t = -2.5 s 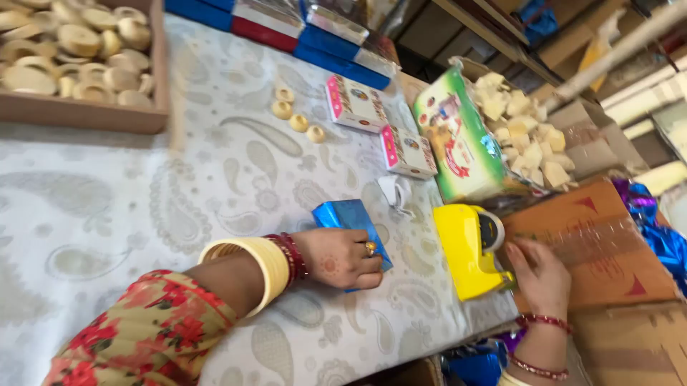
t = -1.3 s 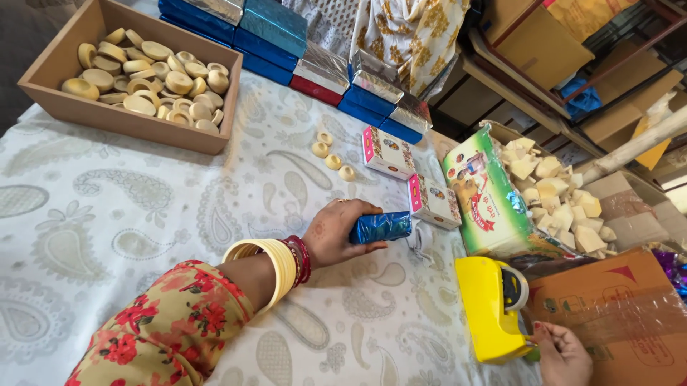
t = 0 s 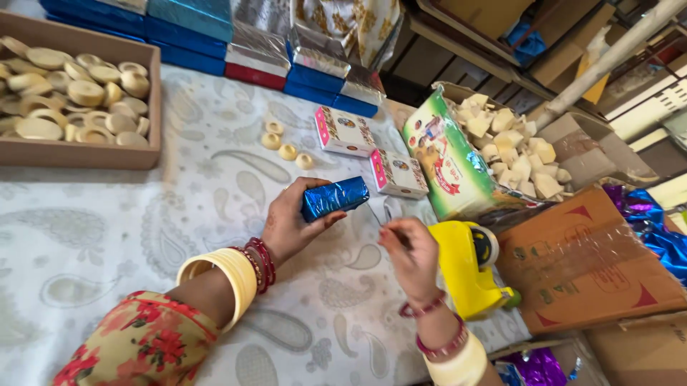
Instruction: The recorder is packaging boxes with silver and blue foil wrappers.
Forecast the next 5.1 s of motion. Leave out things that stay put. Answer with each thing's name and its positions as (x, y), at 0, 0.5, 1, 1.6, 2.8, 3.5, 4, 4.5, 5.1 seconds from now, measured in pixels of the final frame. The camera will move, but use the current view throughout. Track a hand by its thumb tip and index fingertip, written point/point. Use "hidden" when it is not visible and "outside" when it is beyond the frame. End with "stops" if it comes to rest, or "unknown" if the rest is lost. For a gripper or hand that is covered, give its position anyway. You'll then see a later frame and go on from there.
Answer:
blue foil-wrapped box: (335, 198) (334, 192) (334, 194) (345, 200) (329, 203) (340, 176) (310, 80) (269, 38) (269, 27)
left hand: (342, 215)/(324, 183) (343, 208)/(321, 177) (341, 209)/(322, 180) (291, 167)/(290, 154) (317, 191)/(289, 187) (310, 195)/(301, 158) (295, 175)/(276, 165) (292, 168)/(282, 165) (296, 163)/(283, 157)
right hand: (385, 232)/(388, 229) (351, 201)/(366, 195) (349, 211)/(378, 178) (337, 221)/(352, 195) (364, 196)/(357, 208) (356, 210)/(380, 170) (331, 105)/(350, 94) (285, 61)/(308, 48) (258, 68)/(273, 39)

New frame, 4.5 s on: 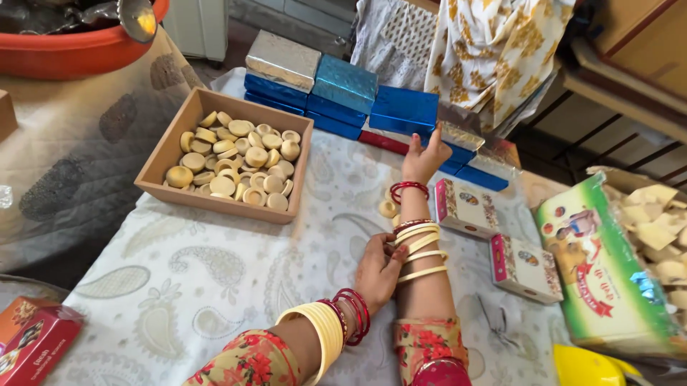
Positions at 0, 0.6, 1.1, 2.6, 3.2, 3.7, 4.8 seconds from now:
bunch of small round wooden pieces: (390, 210) (390, 210) (390, 210) (394, 223) (480, 323) (494, 322) (551, 352)
left hand: (402, 246)/(393, 238) (407, 242)/(395, 232) (404, 239)/(394, 230) (394, 259)/(383, 226) outside outside outside
right hand: (415, 134)/(440, 123) (389, 142)/(408, 119) (370, 152)/(378, 116) (386, 229)/(385, 200) (476, 330)/(478, 304) (529, 349)/(528, 320) (534, 336)/(533, 314)

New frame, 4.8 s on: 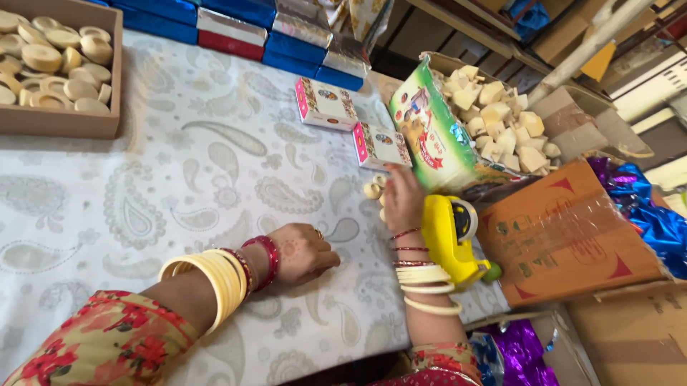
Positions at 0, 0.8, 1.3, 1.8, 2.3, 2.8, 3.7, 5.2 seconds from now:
blue and silver foil sheet: hidden (466, 361) (492, 355) (428, 259) (343, 250) (310, 228) (312, 252) (288, 247)
white and pink printed box: (382, 146) (382, 146) (382, 146) (382, 146) (382, 146) (382, 146) (392, 156) (278, 209)
left hand: (322, 272)/(329, 265) (332, 261)/(340, 250) (338, 248)/(348, 246) (325, 212)/(332, 216) (309, 212)/(306, 213) (239, 175)/(237, 158) (303, 255)/(308, 213) (256, 169)/(247, 160)
right hand: (383, 187)/(380, 171) (519, 303)/(524, 300) (546, 331)/(554, 332) (328, 282)/(322, 273) (266, 293)/(263, 286) (293, 206)/(305, 179) (405, 165)/(432, 162) (312, 198)/(328, 202)

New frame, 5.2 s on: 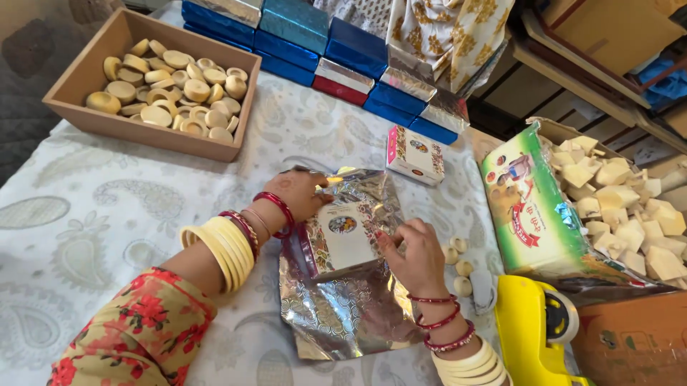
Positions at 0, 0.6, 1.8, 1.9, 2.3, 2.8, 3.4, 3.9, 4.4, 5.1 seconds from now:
blue and silver foil sheet: (346, 281) (355, 259) (364, 265) (362, 263) (362, 286) (342, 301) (343, 305) (349, 272) (350, 271) (348, 266)
white and pink printed box: (343, 238) (360, 241) (380, 216) (380, 215) (398, 226) (357, 260) (353, 258) (354, 235) stops
left hand: (331, 197)/(325, 185) (336, 224)/(338, 207) (346, 237)/(344, 206) (341, 240)/(340, 204) (328, 271)/(347, 202) (329, 205)/(333, 169) (319, 209)/(326, 200) (342, 204)/(349, 200) (329, 267)/(355, 212) (327, 247)/(339, 231)
right hand: (380, 236)/(395, 243) (370, 279)/(374, 224) (409, 232)/(408, 210) (405, 227)/(408, 196) (435, 236)/(440, 202) (385, 248)/(387, 242) (369, 303)/(361, 225) (361, 273)/(371, 218) (360, 276)/(368, 211) (361, 257)/(367, 217)

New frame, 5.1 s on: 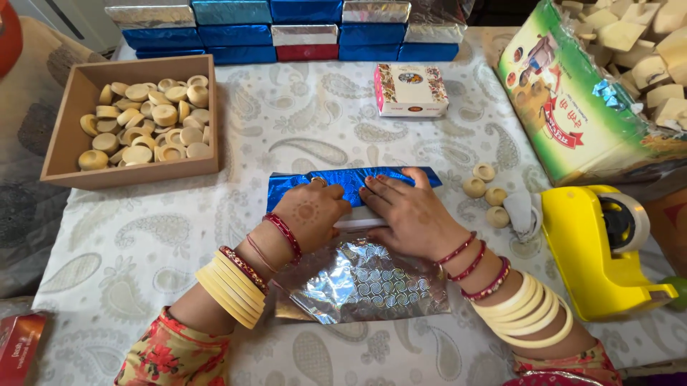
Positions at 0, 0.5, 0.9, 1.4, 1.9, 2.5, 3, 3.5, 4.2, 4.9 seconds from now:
blue and silver foil sheet: (360, 249) (357, 248) (358, 246) (361, 247) (360, 247) (365, 243) (364, 244) (365, 242) (362, 210) (367, 218)
white and pink printed box: (360, 217) (359, 219) (358, 217) (368, 220) (365, 220) (373, 221) (373, 218) (375, 216) (367, 219) hidden
left hand: (334, 234)/(342, 215) (336, 230)/(345, 213) (339, 232)/(349, 197) (346, 240)/(351, 212) (344, 245)/(354, 210) (360, 265)/(355, 219) (339, 231)/(353, 215) (334, 232)/(350, 219) (369, 271)/(353, 227) (350, 225)/(343, 217)
right hand: (370, 236)/(364, 194) (378, 230)/(363, 191) (376, 225)/(365, 192) (368, 340)/(372, 311) (376, 309)/(371, 302) (407, 199)/(409, 195) (372, 301)/(372, 290) (384, 316)/(384, 310) (392, 223)/(394, 217) (362, 309)/(356, 297)

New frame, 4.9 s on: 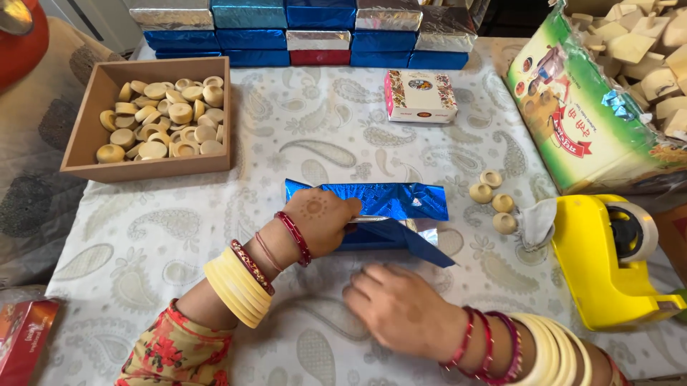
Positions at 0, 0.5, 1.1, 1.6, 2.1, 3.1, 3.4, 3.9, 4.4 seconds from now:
blue and silver foil sheet: (370, 220) (360, 222) (359, 223) (355, 216) (363, 219) (370, 221) (369, 222) (368, 218) (372, 224)
left hand: (353, 226)/(346, 218) (347, 220)/(352, 177) (301, 174)/(320, 132) (388, 230)/(392, 216) (357, 207)/(367, 185) (357, 204)/(356, 197) (355, 203)/(355, 197) (359, 200)/(358, 198) (358, 205)/(363, 198)
right hand: (362, 309)/(356, 297) (383, 243)/(359, 222) (387, 243)/(355, 220) (379, 248)/(367, 232) (387, 242)/(363, 225) (475, 181)/(472, 176) (444, 250)/(445, 235) (404, 247)/(400, 193) (396, 214)/(402, 208)

